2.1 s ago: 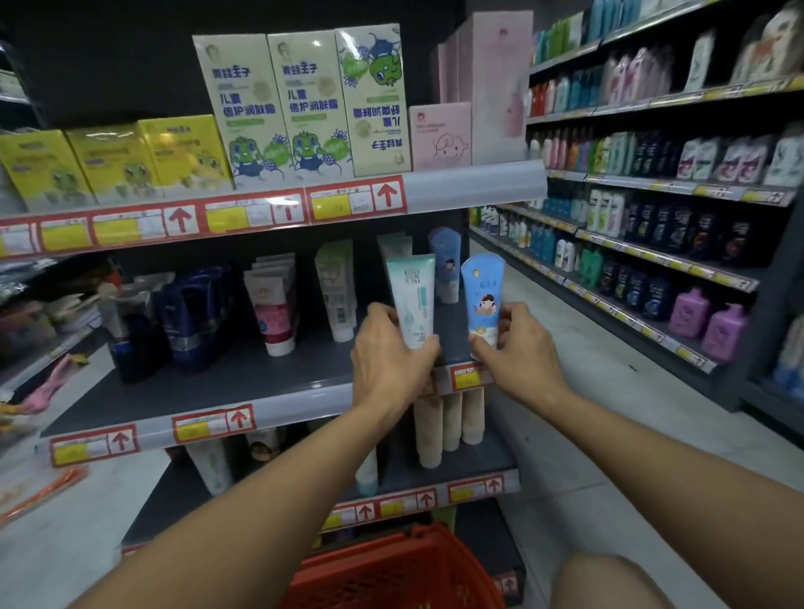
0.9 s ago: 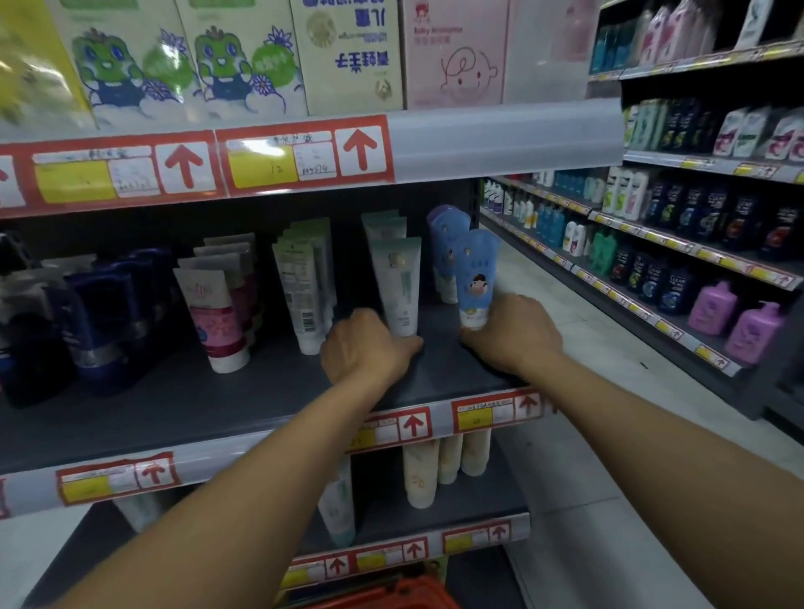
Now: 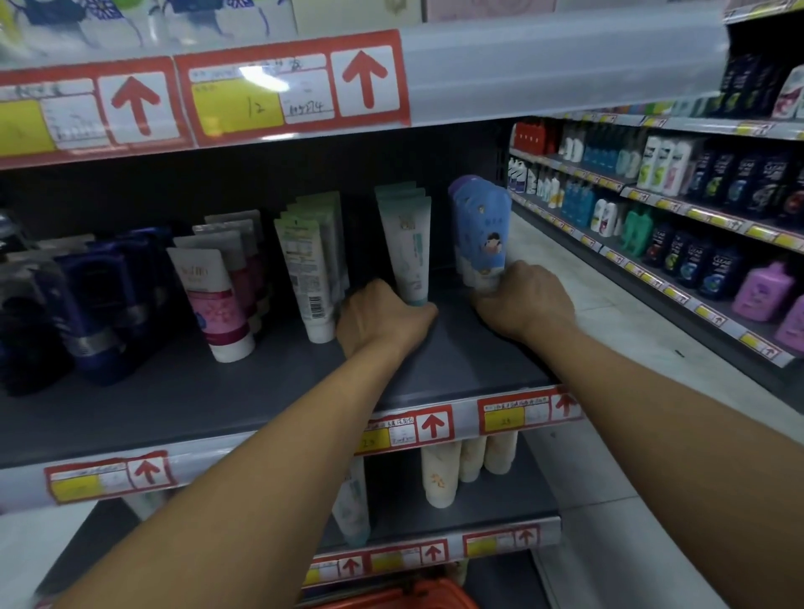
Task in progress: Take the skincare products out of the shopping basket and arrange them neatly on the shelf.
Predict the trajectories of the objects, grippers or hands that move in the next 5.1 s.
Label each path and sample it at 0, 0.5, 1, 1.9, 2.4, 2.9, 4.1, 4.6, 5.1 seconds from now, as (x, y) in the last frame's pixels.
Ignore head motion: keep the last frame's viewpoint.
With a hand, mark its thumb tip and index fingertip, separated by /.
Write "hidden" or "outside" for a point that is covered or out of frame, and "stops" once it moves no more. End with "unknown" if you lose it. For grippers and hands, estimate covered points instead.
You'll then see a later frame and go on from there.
left hand: (433, 303)/(391, 294) (433, 297)/(393, 287) (434, 297)/(392, 288) (423, 317)/(392, 295) (375, 352)/(364, 314) (196, 483)/(197, 456) outside outside outside
right hand: (476, 292)/(505, 285) (478, 289)/(502, 283) (476, 288)/(500, 282) (507, 291)/(518, 291) (483, 347)/(491, 344) (322, 433)/(321, 426) outside unknown

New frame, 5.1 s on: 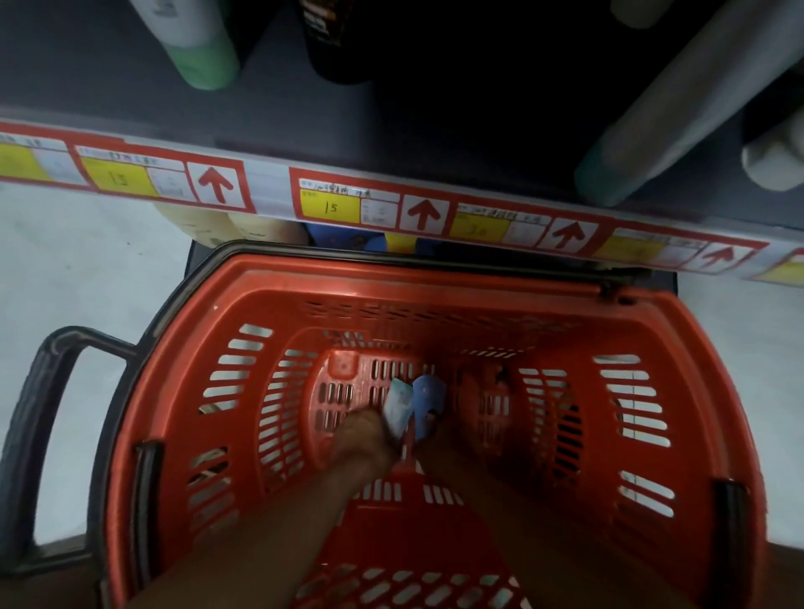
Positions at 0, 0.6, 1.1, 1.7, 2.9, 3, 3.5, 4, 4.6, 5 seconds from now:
white tube with teal cap: (397, 408) (407, 391) (491, 438) hidden hidden hidden hidden hidden hidden hidden
light blue cartoon tube: (427, 404) (464, 394) (616, 437) hidden hidden hidden hidden hidden hidden hidden
left hand: (397, 443)/(377, 419) (413, 426)/(386, 399) (469, 450)/(434, 411) unknown
right hand: (415, 440)/(434, 420) (434, 441)/(472, 416) (536, 460)/(599, 446) unknown

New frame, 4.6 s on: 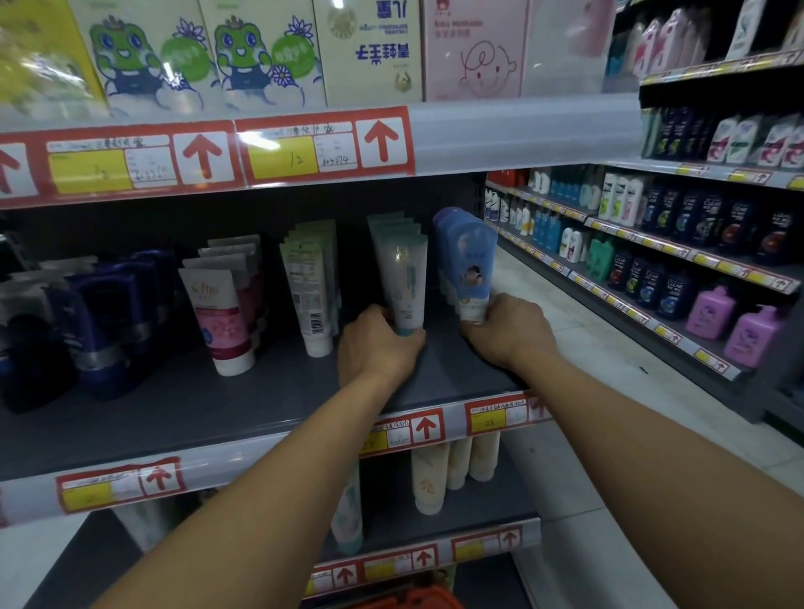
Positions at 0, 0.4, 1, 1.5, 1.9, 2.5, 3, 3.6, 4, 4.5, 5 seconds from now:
silver and black Softto tube: (23, 354) (23, 354) (23, 354) (23, 354) (23, 354) (2, 336) (21, 337) (17, 343) (17, 342) outside outside
dark blue Nivea Men tube: (90, 343) (90, 343) (90, 343) (90, 343) (90, 343) (86, 335) (102, 334) (102, 334) (103, 333) (87, 336) (90, 342)
left hand: (424, 327)/(393, 316) (423, 326)/(388, 314) (395, 340)/(372, 320) (260, 378)/(272, 368) (77, 409)/(87, 397) (8, 390)/outside (38, 393)/outside (36, 388)/outside (35, 389)/outside outside (32, 387)/(19, 376)
right hand: (459, 322)/(482, 319) (459, 322)/(483, 320) (470, 319)/(488, 322) (369, 356)/(380, 353) (186, 396)/(205, 396) (71, 395)/(138, 354) (80, 396)/(121, 371) (77, 394)/(129, 372) (76, 393)/(126, 369) (83, 366)/(134, 350) (167, 347)/(176, 358)

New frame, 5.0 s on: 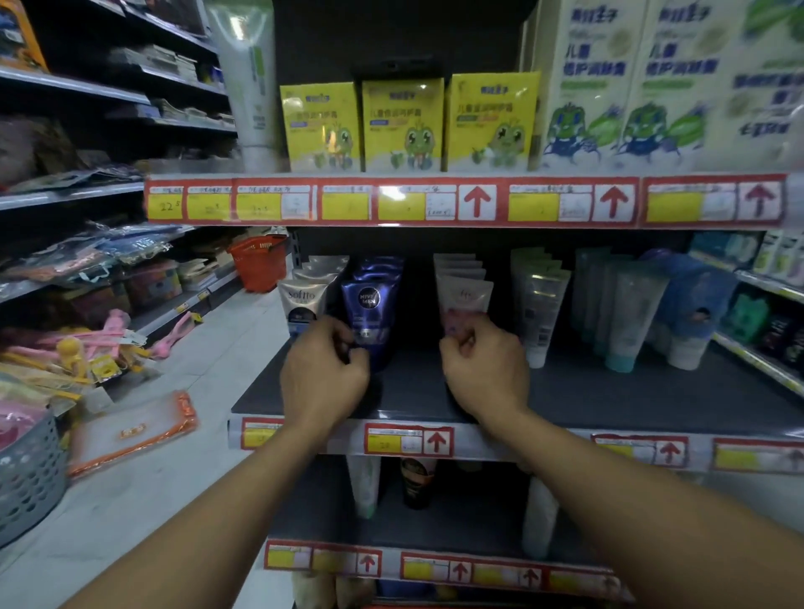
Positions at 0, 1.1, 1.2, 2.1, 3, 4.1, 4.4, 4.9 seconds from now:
left hand: (356, 351)/(353, 341) (479, 348)/(448, 341) (480, 351)/(449, 343) (479, 354)/(450, 342) (479, 355)/(450, 343) (476, 353)/(445, 342) (477, 350)/(443, 344) (477, 347)/(480, 351)
right hand: (452, 338)/(457, 348) (521, 353)/(555, 348) (523, 353)/(549, 352) (519, 357)/(550, 357) (525, 359)/(547, 359) (529, 359)/(550, 359) (531, 359)/(553, 356) (558, 336)/(569, 351)

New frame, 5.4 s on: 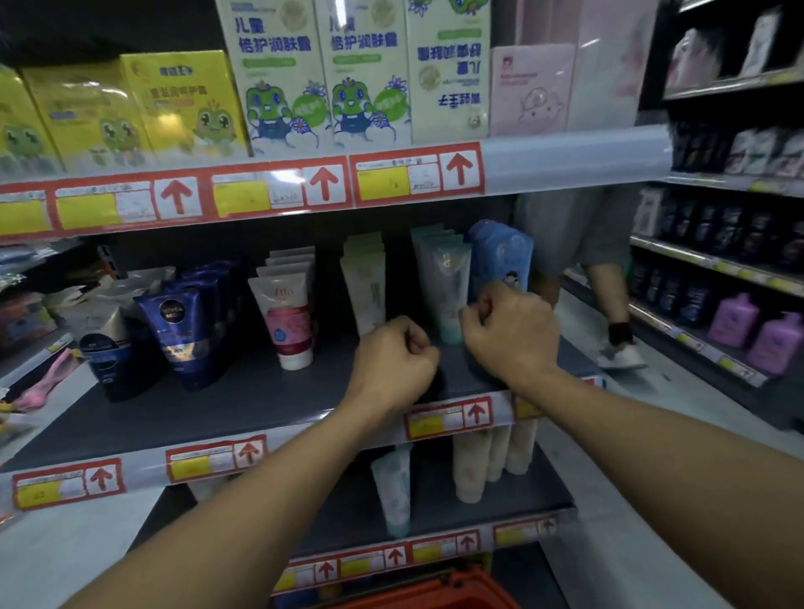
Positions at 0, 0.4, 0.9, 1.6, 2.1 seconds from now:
left hand: (424, 351)/(427, 350) (469, 329)/(420, 309) (462, 333)/(430, 320) stops
right hand: (473, 305)/(488, 317) (497, 318)/(536, 295) (497, 319)/(524, 318) (502, 321)/(523, 315) (504, 319)/(527, 315)

